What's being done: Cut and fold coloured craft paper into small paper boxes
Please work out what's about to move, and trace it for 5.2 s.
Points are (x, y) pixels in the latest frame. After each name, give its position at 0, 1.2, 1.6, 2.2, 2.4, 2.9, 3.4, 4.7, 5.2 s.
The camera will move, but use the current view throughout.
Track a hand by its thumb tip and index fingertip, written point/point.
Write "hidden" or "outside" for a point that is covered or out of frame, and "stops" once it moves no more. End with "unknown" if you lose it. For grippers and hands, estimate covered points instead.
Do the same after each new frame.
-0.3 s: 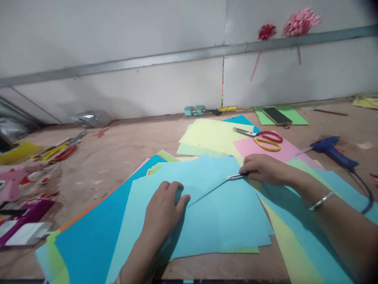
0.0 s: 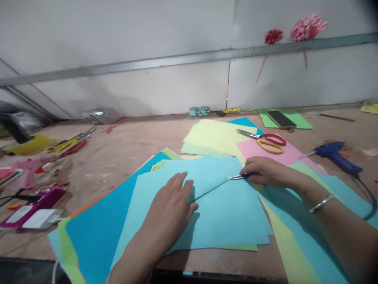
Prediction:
silver and black craft knife: (239, 177) (232, 178) (227, 181) (218, 188) (214, 190) (216, 189) (214, 192) (194, 202) (178, 212)
folded light blue paper: (203, 180) (206, 171) (208, 173) (207, 176) (206, 177) (195, 185) stops
left hand: (189, 200)/(191, 183) (212, 190)/(222, 177) (213, 190)/(222, 176) (213, 191)/(221, 177) (214, 191)/(222, 177) (184, 208)/(202, 176) stops
right hand: (249, 177)/(240, 179) (244, 177)/(235, 180) (244, 182)/(228, 184) unknown

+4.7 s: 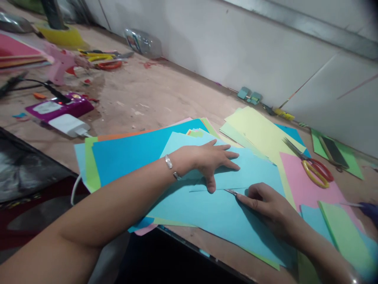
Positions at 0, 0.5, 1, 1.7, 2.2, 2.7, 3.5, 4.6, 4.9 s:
silver and black craft knife: (234, 194) (217, 197) (195, 197) (290, 189) hidden hidden (340, 222) stops
folded light blue paper: (227, 174) (229, 173) (231, 173) (230, 169) (223, 165) (295, 154) (256, 169) stops
left hand: (212, 191)/(238, 170) (212, 194)/(239, 171) (213, 186)/(239, 169) (232, 150)/(238, 142) (215, 128)/(225, 124) (250, 125)/(248, 154) (255, 170)/(249, 162) (250, 161)/(246, 157) (246, 159)/(243, 154)
right hand: (246, 198)/(242, 201) (226, 196)/(236, 205) (206, 196)/(218, 206) (301, 198)/(290, 194) (223, 162)/(221, 173) (301, 198)/(291, 197) (275, 166)/(276, 176) (274, 174)/(276, 174) (280, 173)/(279, 172)

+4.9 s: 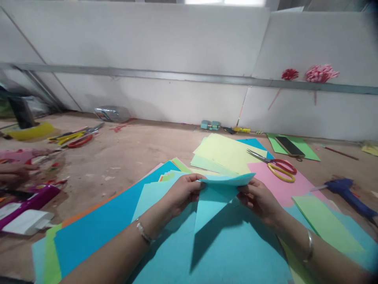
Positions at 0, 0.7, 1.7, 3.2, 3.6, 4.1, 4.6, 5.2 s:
silver and black craft knife: (287, 217) (287, 217) (287, 217) (287, 217) (287, 217) (270, 202) (243, 207) (240, 208)
folded light blue paper: (219, 194) (221, 182) (225, 179) (224, 192) (220, 192) (210, 196) (210, 196) (216, 198)
left hand: (208, 187)/(207, 183) (204, 183)/(207, 184) (222, 195)/(219, 194) (223, 206)/(227, 189) (218, 204)/(223, 190) (218, 205)/(222, 200) (217, 207)/(221, 199) (219, 208)/(230, 204)
right hand: (239, 188)/(240, 187) (238, 188)/(242, 193) (231, 193)/(235, 196) (224, 206)/(232, 202) (260, 194)/(256, 192) (283, 206)/(277, 206) (258, 205)/(248, 206) (251, 207)/(241, 207)

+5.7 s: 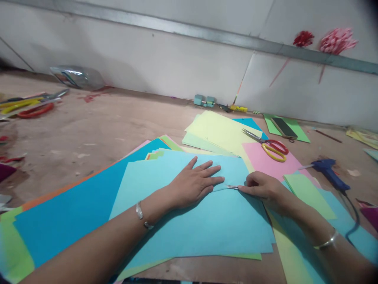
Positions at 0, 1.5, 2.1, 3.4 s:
silver and black craft knife: (236, 188) (226, 192) (221, 196) (232, 202)
left hand: (214, 187)/(225, 181) (207, 192)/(215, 186) (200, 196)/(211, 185) (200, 198)/(211, 185)
right hand: (243, 190)/(246, 191) (240, 193)/(228, 192) (230, 197)/(229, 198) (254, 200)/(245, 201)

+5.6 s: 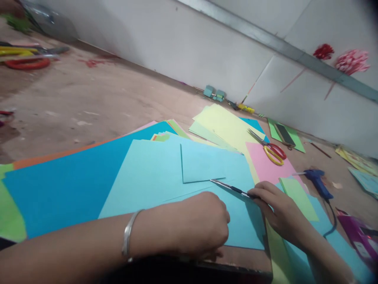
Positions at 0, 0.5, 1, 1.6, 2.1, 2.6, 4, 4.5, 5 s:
silver and black craft knife: (235, 189) (227, 188) (220, 189) (214, 190) (213, 190) (214, 193) (203, 193) (206, 203) (216, 204)
left hand: (224, 248)/(212, 238) (207, 169)/(212, 153) (210, 174)/(217, 160) (199, 178)/(215, 157) (184, 183)/(199, 172) (184, 184)/(199, 172) (184, 185)/(199, 173) (189, 178)/(200, 172) (198, 129)/(201, 132)
right hand: (258, 196)/(248, 197) (244, 196)/(231, 189) (236, 196)/(223, 188) (237, 199)/(218, 190) (235, 198)/(218, 191) (228, 202)/(227, 207) (221, 206)/(206, 197) (230, 210)/(212, 204) (224, 165)/(215, 163)

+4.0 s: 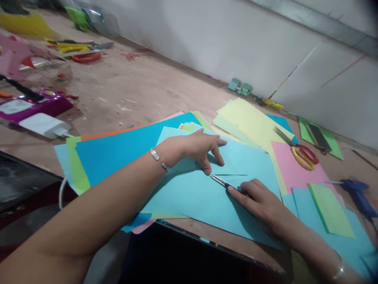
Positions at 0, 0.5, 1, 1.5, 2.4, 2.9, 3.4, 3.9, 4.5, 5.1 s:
silver and black craft knife: (224, 185) (227, 194) (238, 197) stops
folded light blue paper: (226, 163) (226, 158) (229, 153) (225, 161) (236, 163) (250, 166) (239, 183) (237, 180) (240, 163) (329, 173)
light blue paper triangle: hidden hidden hidden (227, 151) (284, 161) stops
left hand: (207, 174)/(221, 165) (212, 169)/(222, 164) (226, 121)/(227, 125) (217, 114)/(219, 120) (222, 166)/(233, 140) (238, 149)/(245, 136) (224, 119)/(224, 114) (225, 131)/(224, 129) (225, 132)/(223, 131) (228, 146)/(226, 147)
right hand: (243, 200)/(227, 189) (252, 205)/(235, 196) (248, 161)/(238, 158) (245, 163)/(237, 161) (319, 160)/(316, 163) (258, 167)/(254, 152) (250, 172)/(243, 160) (244, 176)/(245, 169) (253, 173)/(250, 170) (343, 179)/(341, 177)

